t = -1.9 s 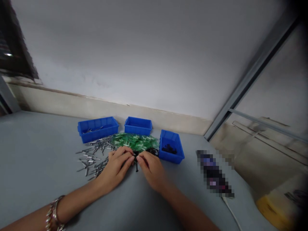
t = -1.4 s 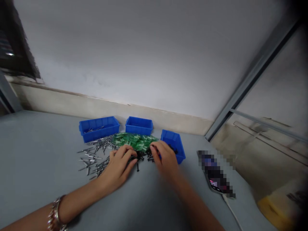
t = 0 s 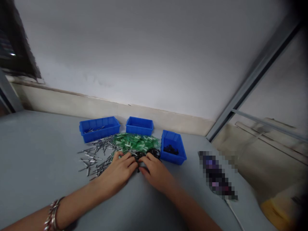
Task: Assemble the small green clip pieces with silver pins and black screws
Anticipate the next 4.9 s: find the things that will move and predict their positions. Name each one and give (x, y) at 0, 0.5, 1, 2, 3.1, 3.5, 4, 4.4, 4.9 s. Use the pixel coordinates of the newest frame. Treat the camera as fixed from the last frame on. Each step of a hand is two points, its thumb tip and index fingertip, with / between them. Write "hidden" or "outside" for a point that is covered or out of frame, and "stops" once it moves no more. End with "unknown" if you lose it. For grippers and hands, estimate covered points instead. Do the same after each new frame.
left hand: (133, 166)/(136, 170) (136, 165)/(140, 166) (135, 166)/(142, 158) (136, 161)/(137, 163) (136, 163)/(138, 157) (135, 159)/(135, 162) (135, 160)/(137, 158) (135, 156)/(133, 165) (136, 160)/(136, 167)
right hand: (141, 169)/(138, 164) (140, 167)/(137, 167) (138, 165)/(137, 171) (144, 156)/(144, 162) (143, 156)/(145, 164) (143, 157)/(143, 162) (144, 154)/(144, 164) (144, 155)/(143, 162) (145, 154)/(145, 162)

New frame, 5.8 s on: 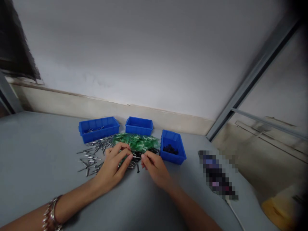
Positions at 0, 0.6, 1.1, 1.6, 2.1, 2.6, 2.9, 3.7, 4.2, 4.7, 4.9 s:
left hand: (132, 156)/(133, 159) (131, 156)/(133, 157) (135, 157)/(135, 166) (134, 158)/(135, 160) (135, 159)/(135, 161) (135, 159)/(135, 162) (135, 158)/(134, 166) (134, 155)/(132, 165) (133, 154)/(131, 161) (134, 156)/(133, 163) (132, 153)/(131, 159)

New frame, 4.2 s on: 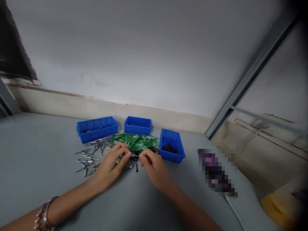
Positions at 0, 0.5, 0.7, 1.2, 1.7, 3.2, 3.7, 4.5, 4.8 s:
left hand: (131, 154)/(130, 161) (132, 155)/(131, 163) (130, 152)/(129, 159) (131, 152)/(130, 159) (129, 151)/(129, 154) (122, 147)/(124, 145) (124, 150)/(126, 149) (132, 162)/(131, 164) (132, 163)/(132, 165)
right hand: (141, 156)/(141, 165) (142, 154)/(142, 164) (138, 158)/(140, 168) (140, 156)/(141, 166) (144, 152)/(143, 161) (137, 165)/(141, 161) (146, 159)/(146, 162) (142, 161)/(139, 164) (140, 161)/(137, 164)

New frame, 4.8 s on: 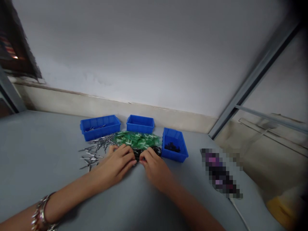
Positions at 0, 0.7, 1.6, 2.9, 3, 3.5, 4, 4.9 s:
left hand: (135, 161)/(135, 164) (135, 160)/(137, 159) (135, 161)/(136, 161) (133, 159)/(136, 157) (133, 159)/(135, 158) (133, 159)/(136, 158) (133, 159)/(135, 158) (135, 163)/(137, 162)
right hand: (143, 160)/(140, 162) (141, 157)/(141, 165) (141, 158)/(142, 165) (152, 150)/(152, 148) (148, 157)/(148, 153) (150, 159)/(147, 157) (155, 160)/(150, 159) (146, 160)/(140, 161)

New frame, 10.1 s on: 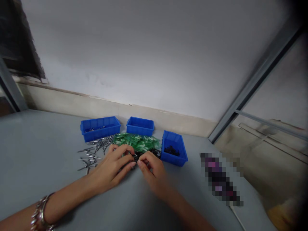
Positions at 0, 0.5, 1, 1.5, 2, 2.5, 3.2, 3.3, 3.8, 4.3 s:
silver pin: hidden hidden hidden hidden hidden hidden (136, 165) (136, 165) (136, 161) (136, 159)
silver pin: hidden hidden hidden hidden hidden hidden hidden hidden (140, 171) (141, 180)
right hand: (140, 162)/(139, 167) (140, 159)/(140, 170) (139, 161)/(139, 167) (153, 151)/(151, 155) (150, 153)/(149, 149) (138, 166)/(137, 166) (135, 168)/(137, 174) (136, 167)/(136, 172) (140, 162)/(137, 164) (142, 159)/(141, 165)

